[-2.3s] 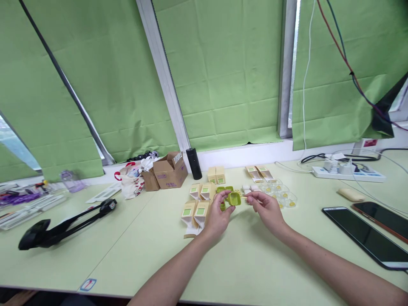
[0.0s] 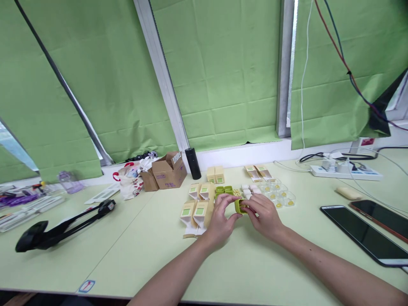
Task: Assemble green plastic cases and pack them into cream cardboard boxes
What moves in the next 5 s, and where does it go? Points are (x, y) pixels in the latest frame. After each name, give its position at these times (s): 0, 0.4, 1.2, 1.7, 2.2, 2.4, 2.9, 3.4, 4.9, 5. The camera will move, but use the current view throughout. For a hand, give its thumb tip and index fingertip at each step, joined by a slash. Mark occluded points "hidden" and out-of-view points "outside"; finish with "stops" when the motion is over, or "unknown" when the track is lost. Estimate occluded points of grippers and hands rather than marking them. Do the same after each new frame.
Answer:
left hand: (239, 214)/(240, 200) (239, 215)/(240, 200) (235, 210)/(235, 196) (233, 204)/(234, 201) (235, 204)/(235, 206) (235, 204)/(234, 207) (234, 204)/(233, 208) (234, 203)/(233, 208) (239, 211)/(236, 195) (237, 210)/(237, 195)
right hand: (246, 205)/(242, 208) (245, 205)/(242, 210) (247, 209)/(238, 196) (246, 208)/(240, 194) (245, 209)/(238, 198) (245, 209)/(238, 198) (245, 208)/(238, 198) (245, 208)/(239, 198) (246, 208)/(239, 197) (245, 208)/(238, 201)

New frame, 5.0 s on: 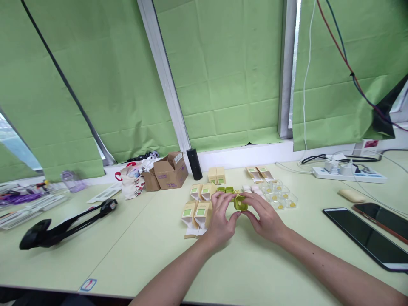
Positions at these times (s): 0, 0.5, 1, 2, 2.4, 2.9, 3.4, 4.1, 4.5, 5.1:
green plastic case lid: (240, 203) (240, 203) (240, 203) (242, 200) (242, 205) (235, 199) (231, 196) stops
small yellow ring clip: (238, 196) hidden hidden (238, 200) (234, 201) (229, 202) (224, 199) hidden hidden hidden
left hand: (239, 211)/(239, 196) (238, 210)/(238, 198) (238, 210)/(238, 198) (230, 208)/(233, 195) (233, 211)/(242, 201) (235, 207)/(233, 195) (235, 203)/(229, 190) (233, 202)/(225, 190) stops
right hand: (247, 209)/(240, 202) (247, 209)/(238, 204) (247, 209)/(238, 206) (247, 203)/(246, 204) (246, 201)/(247, 208) (254, 194)/(253, 196) (256, 201)/(250, 199) (251, 196)/(250, 192) (253, 193)/(249, 194) (253, 194)/(252, 191)

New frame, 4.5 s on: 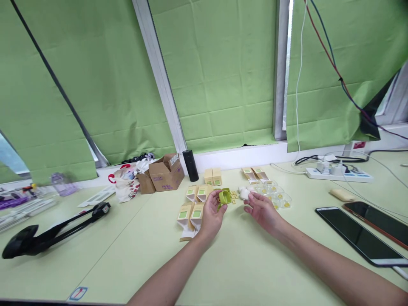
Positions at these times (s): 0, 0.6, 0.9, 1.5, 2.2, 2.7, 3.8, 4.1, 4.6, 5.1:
green plastic case lid: (225, 197) (226, 197) (226, 198) (226, 198) (229, 200) (231, 203) (234, 206) (234, 204) stops
white plastic insert: (244, 195) (245, 196) (245, 196) (246, 199) (240, 198) (238, 201) (238, 202) (239, 204) (237, 205) (237, 208)
left hand: (229, 204)/(221, 192) (230, 204)/(221, 192) (230, 205)/(221, 193) (230, 205)/(222, 193) (232, 208)/(227, 194) (233, 212)/(230, 195) (236, 213)/(232, 199) (234, 211)/(233, 194) (234, 211)/(231, 194) (237, 207)/(233, 194)
right hand: (248, 194)/(245, 195) (248, 196)/(247, 192) (247, 199)/(248, 193) (242, 201)/(241, 195) (242, 202)/(240, 196) (240, 203)/(239, 201) (239, 203)/(235, 196) (239, 203)/(236, 197) (236, 208)/(239, 205) (238, 212)/(232, 202)

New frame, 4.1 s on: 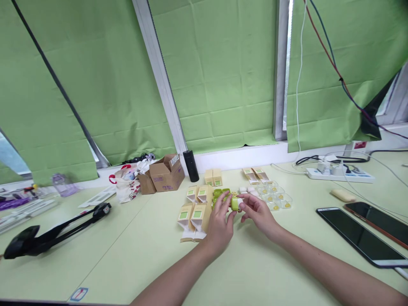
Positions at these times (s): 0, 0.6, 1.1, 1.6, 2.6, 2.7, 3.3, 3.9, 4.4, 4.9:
small yellow ring clip: hidden hidden hidden hidden hidden hidden hidden (235, 211) (234, 210) (226, 201)
clear plastic case body: hidden hidden hidden hidden hidden hidden (276, 205) (276, 205) (276, 205) (264, 209)
right hand: (239, 204)/(237, 198) (237, 208)/(239, 206) (239, 212)/(232, 203) (239, 211)/(231, 202) (240, 213)/(233, 200) (241, 213)/(234, 198) (240, 205)/(241, 196) (241, 202)/(238, 201) (242, 201)/(241, 202) (281, 204)/(275, 204)

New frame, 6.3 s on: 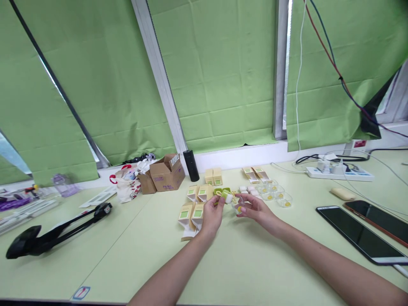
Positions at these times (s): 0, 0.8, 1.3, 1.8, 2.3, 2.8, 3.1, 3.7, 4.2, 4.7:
green plastic case lid: (226, 195) (230, 198) (233, 199) (234, 200) (236, 203) (237, 202) (237, 201) (240, 197) (236, 199) (233, 203)
small yellow ring clip: (219, 194) (224, 196) (227, 198) (229, 198) (231, 198) (234, 195) (234, 195) (235, 196) (232, 195) (233, 201)
white plastic insert: (229, 199) (233, 203) (236, 205) (237, 207) hidden hidden hidden hidden hidden hidden
clear plastic case body: (239, 208) (238, 207) (238, 208) (239, 210) (238, 211) (238, 209) (239, 208) (246, 200) (241, 204) (236, 208)
left hand: (225, 195)/(227, 199) (229, 199)/(230, 201) (233, 201)/(232, 201) (234, 202)/(233, 200) (233, 202)/(231, 198) (238, 209)/(232, 199) (238, 208)/(233, 199) (235, 206)/(231, 197) (237, 206)/(229, 195) (237, 211)/(232, 197)
right hand: (240, 208)/(235, 197) (239, 206)/(238, 198) (240, 207)/(238, 198) (238, 211)/(238, 199) (238, 212)/(236, 197) (240, 206)/(238, 195) (240, 206)/(238, 196) (246, 197)/(240, 193) (243, 203)/(241, 191) (241, 205)/(240, 194)

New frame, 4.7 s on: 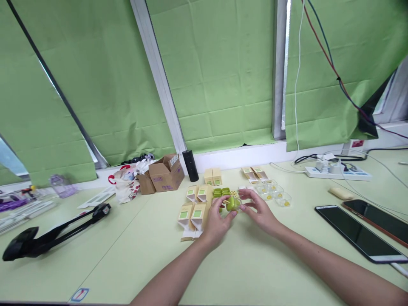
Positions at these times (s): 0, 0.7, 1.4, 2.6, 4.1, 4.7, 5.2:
green plastic case lid: (233, 203) (240, 217) stops
clear plastic case body: (235, 208) (242, 225) stops
cream cardboard box: (249, 173) (248, 172) (240, 165) (225, 192) (227, 191) (230, 195) (232, 198)
left hand: (237, 211)/(231, 197) (245, 229)/(243, 214) (230, 203)/(229, 197) (227, 198)/(220, 186) (225, 194)/(212, 182) (225, 194)/(215, 189) (225, 194)/(218, 190)
right hand: (240, 205)/(239, 194) (250, 182)/(248, 182) (243, 173)/(240, 173) (251, 199)/(244, 193) (250, 201)/(247, 189) (248, 204)/(240, 192) (247, 204)/(237, 197)

